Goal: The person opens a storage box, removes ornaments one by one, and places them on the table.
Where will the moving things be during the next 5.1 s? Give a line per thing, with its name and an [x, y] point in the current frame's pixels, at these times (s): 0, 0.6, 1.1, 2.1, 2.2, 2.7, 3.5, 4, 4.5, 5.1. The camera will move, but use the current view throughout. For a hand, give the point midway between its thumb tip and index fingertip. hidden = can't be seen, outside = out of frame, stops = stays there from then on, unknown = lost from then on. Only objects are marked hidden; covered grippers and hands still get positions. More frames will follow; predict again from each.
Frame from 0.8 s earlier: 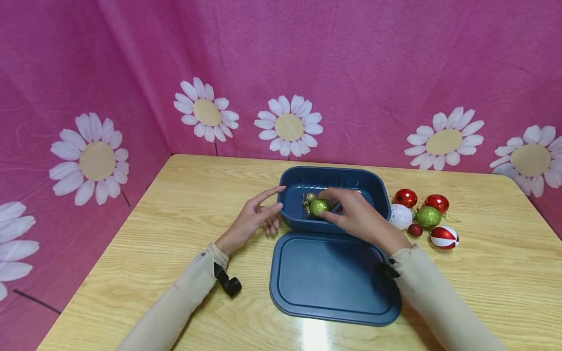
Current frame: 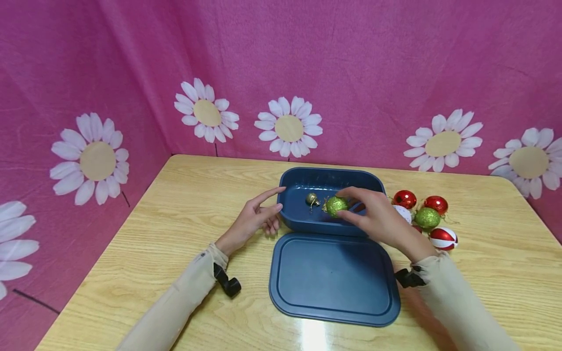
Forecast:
green glitter ball ornament: [336, 206] [358, 205] [383, 205] [424, 204] [427, 204] [445, 204] [447, 214] [443, 220] stops
right hand: [337, 205] [357, 205] [380, 205] [421, 202] [424, 202] [440, 200] [441, 210] [438, 212] [439, 208] [428, 205]

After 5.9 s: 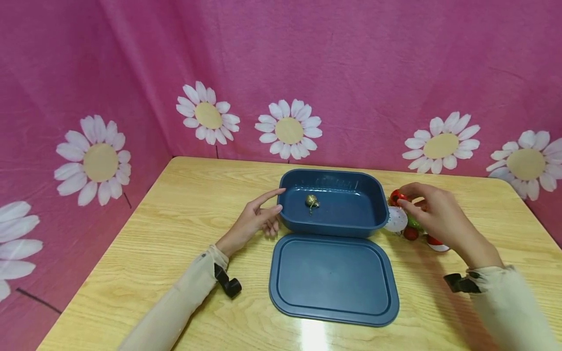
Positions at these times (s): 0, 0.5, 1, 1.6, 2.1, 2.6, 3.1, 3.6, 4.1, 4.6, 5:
small gold ball ornament: [312, 200] [312, 200] [312, 200] [312, 200] [312, 200] [317, 202] [323, 205] [323, 201] [321, 197] [332, 199] [343, 202]
right hand: [395, 198] [380, 196] [363, 195] [340, 195] [318, 200] [317, 204] [317, 205] [318, 203] [317, 197] [327, 202] [338, 204]

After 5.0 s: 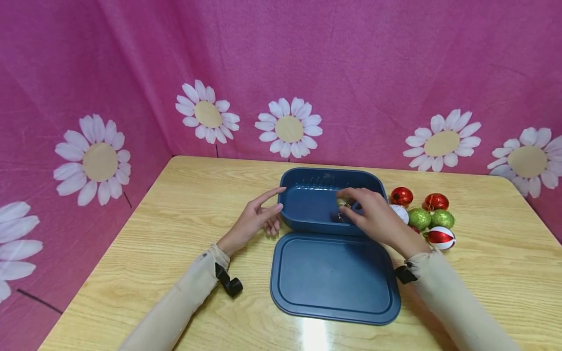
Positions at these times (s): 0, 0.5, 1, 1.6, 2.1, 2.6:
small gold ball ornament: [343, 201] [361, 202] [382, 202] [424, 193] [427, 197] hidden
right hand: [338, 203] [356, 204] [376, 203] [416, 193] [422, 195] [418, 197]

